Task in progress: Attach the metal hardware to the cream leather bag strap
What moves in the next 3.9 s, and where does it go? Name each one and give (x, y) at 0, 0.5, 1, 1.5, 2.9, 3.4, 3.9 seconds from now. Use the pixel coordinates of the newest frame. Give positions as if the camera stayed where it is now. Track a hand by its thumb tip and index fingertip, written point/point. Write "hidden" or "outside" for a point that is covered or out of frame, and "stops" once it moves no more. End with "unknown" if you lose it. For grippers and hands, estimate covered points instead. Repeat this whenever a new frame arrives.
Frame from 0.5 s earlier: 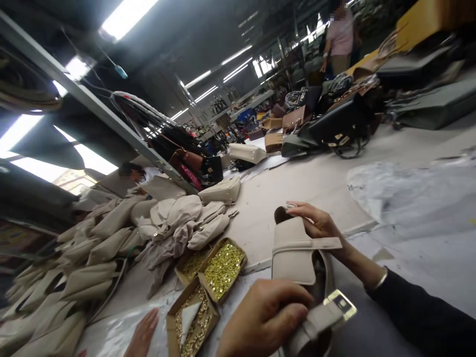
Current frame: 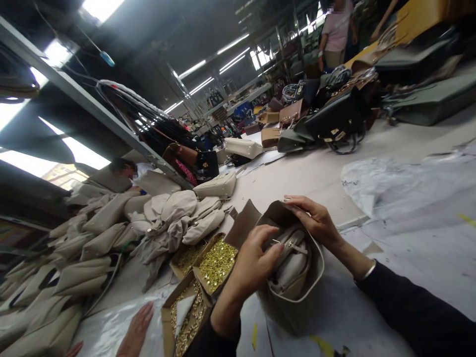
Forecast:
cream leather bag: (289, 268) (287, 274) (278, 273) (282, 266) hidden hidden (287, 261)
left hand: (280, 246)/(280, 232) (312, 245)/(301, 229) (280, 244)/(275, 219) (276, 230)/(267, 219) unknown
right hand: (294, 209)/(286, 204) (295, 208)/(287, 204) (296, 207)/(286, 207) (285, 217)/(277, 217) unknown

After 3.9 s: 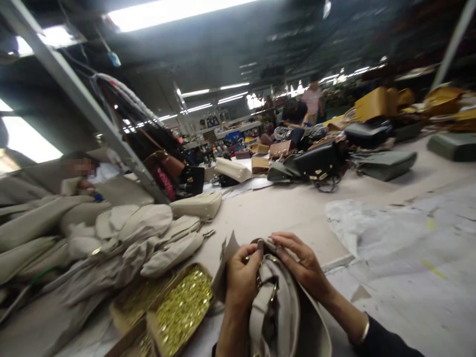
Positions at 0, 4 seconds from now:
cream leather bag: (286, 307) outside
right hand: (280, 253)/(271, 241) (220, 292)/(224, 282)

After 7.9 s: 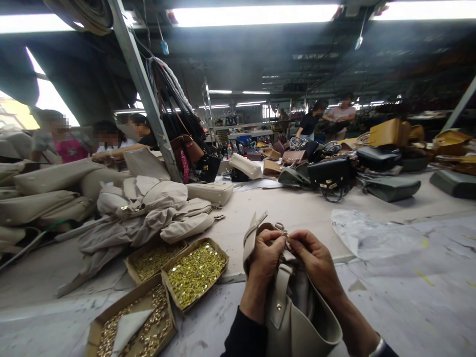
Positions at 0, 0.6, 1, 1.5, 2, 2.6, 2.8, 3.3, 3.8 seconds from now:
left hand: (284, 237)/(284, 236) (283, 238)/(285, 237) (283, 238)/(284, 238) (284, 240)/(287, 239) (287, 242)/(292, 242) (286, 244)/(293, 241) (285, 242)/(289, 239) (281, 239)/(283, 237) (276, 235)/(276, 234)
right hand: (289, 240)/(290, 240) (288, 240)/(289, 241) (289, 240)/(290, 240) (291, 240)/(291, 241) (293, 240)/(294, 241) (293, 238)/(292, 238) (293, 235)/(290, 236) (285, 233)/(283, 235) (284, 244)/(274, 222)

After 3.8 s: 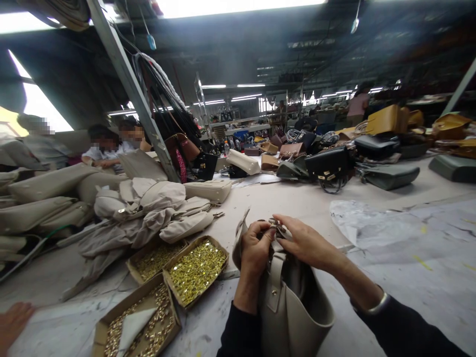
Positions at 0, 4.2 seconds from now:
cream leather bag: (292, 299) (307, 295)
right hand: (282, 239)/(271, 218) (294, 224)/(286, 220)

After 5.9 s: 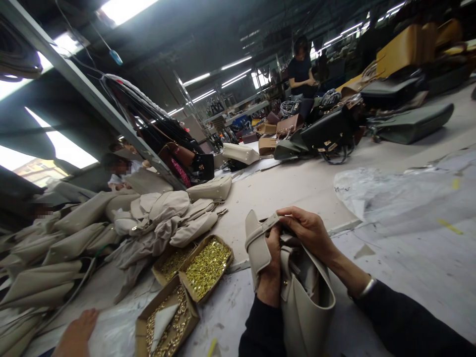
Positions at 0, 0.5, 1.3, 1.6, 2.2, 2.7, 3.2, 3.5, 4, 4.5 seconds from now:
cream leather bag: (301, 292) (303, 290) (305, 288) (301, 286) (293, 281) (291, 279) (291, 282) (290, 284) stops
right hand: (281, 219)/(278, 215) (279, 222)/(278, 217) (278, 230)/(275, 221) (279, 230)/(275, 221) (282, 235)/(276, 224) (280, 229)/(275, 223) (279, 230)/(275, 224) (279, 230)/(275, 225) (278, 229)/(274, 223) (280, 227)/(275, 221)

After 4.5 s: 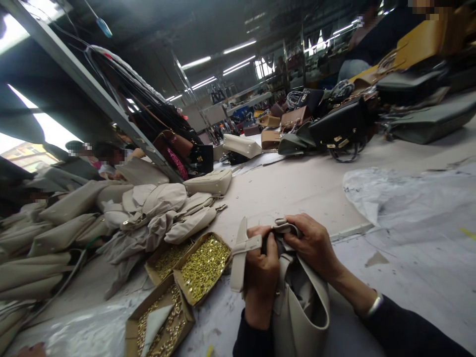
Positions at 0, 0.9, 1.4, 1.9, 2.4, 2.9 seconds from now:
cream leather bag: (296, 296) (309, 312) (297, 307) (289, 298) (297, 309) (304, 313)
left hand: (270, 239)/(275, 234) (286, 254)/(285, 229) (276, 251)/(277, 239) (269, 251)/(274, 243) (272, 253)/(278, 244) (274, 249)/(277, 243)
right hand: (288, 230)/(283, 223) (293, 234)/(284, 220) (285, 245)/(276, 231) (282, 250)/(269, 232) (278, 253)/(273, 234) (285, 250)/(274, 236)

